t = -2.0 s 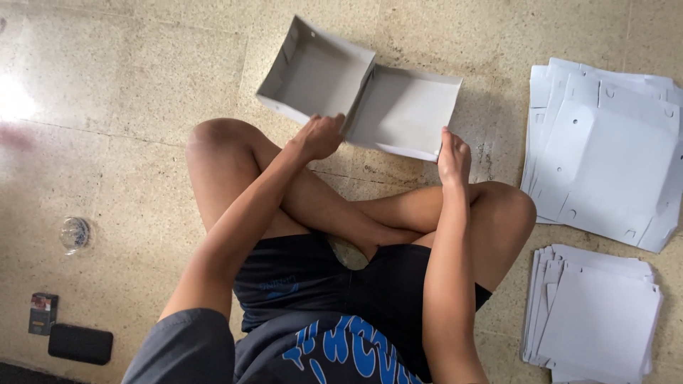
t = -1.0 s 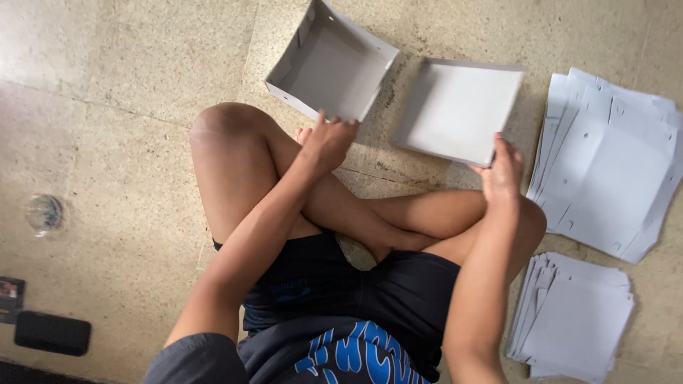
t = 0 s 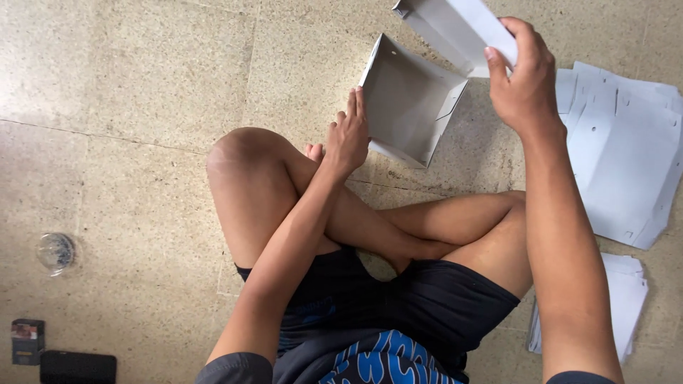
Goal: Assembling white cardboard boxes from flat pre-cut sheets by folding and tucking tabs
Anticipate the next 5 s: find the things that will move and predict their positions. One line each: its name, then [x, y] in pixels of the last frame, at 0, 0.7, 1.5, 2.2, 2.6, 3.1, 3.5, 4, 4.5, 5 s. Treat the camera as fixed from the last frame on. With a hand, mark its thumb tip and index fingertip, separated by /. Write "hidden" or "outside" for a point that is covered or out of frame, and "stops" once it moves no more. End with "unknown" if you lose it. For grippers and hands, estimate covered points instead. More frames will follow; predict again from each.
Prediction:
deep white cardboard box base: [411, 101] [401, 143] [397, 161] [420, 157] [418, 157] [467, 125] [459, 140] [456, 156] [467, 153] [461, 159]
shallow white cardboard box lid: [457, 32] [426, 93] [418, 110] [427, 100] [421, 98] [436, 122] [431, 134] [428, 149] [421, 147] [431, 147]
left hand: [357, 133]/[355, 90] [374, 140]/[343, 94] [361, 146]/[371, 104] [392, 155]/[434, 126] [393, 147]/[435, 126] [439, 189]/[425, 133] [424, 199]/[422, 160] [407, 191]/[410, 154] [402, 203]/[418, 166] [412, 204]/[417, 156]
right hand: [494, 49]/[501, 25] [425, 146]/[432, 129] [411, 166]/[419, 144] [475, 138]/[469, 128] [462, 140]/[453, 133] [466, 188]/[491, 145] [432, 194]/[450, 166] [453, 201]/[481, 167] [486, 219]/[465, 175] [460, 204]/[450, 168]

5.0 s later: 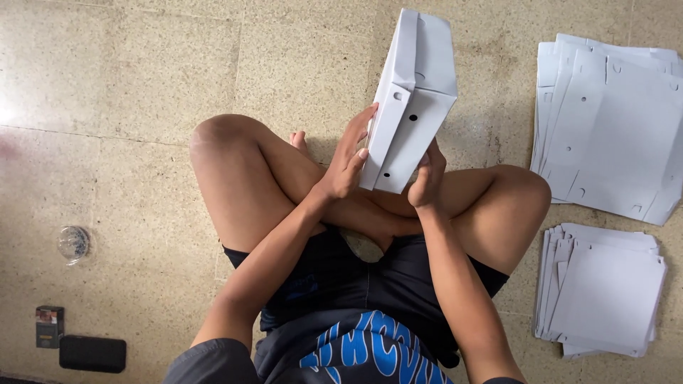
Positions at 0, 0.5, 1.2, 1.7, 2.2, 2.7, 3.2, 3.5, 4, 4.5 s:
deep white cardboard box base: [420, 110] [404, 117] [419, 85] [408, 107] [434, 85] [387, 127] [348, 126] [284, 72] [234, 11] outside
shallow white cardboard box lid: [393, 98] [373, 113] [384, 82] [378, 100] [383, 74] [385, 66] [370, 56] [328, 8] outside outside
left hand: [368, 151]/[378, 106] [373, 166]/[376, 114] [366, 170]/[379, 131] [371, 151]/[365, 105] [369, 136]/[376, 123] [358, 149]/[377, 117] [343, 127]/[340, 108] [360, 87]/[348, 58] [324, 43]/[321, 13] [330, 39]/[333, 16]
right hand: [423, 159]/[417, 124] [400, 171]/[430, 126] [404, 168]/[408, 161] [389, 153]/[413, 116] [406, 170]/[446, 123] [419, 122]/[442, 108] [370, 133]/[382, 98] [345, 95]/[350, 60] [288, 27]/outside [277, 15]/outside

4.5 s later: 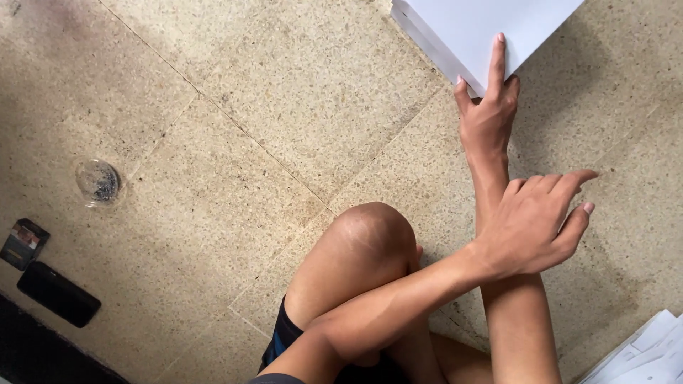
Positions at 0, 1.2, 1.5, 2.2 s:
deep white cardboard box base: [429, 51] [457, 67] stops
shallow white cardboard box lid: [486, 16] outside stops
left hand: [583, 208]/[591, 172] [498, 200]/[507, 172] [512, 239]/[528, 221] [670, 308]/outside
right hand: [465, 82]/[499, 40] [604, 281]/[613, 257] [665, 340]/outside [663, 337]/outside

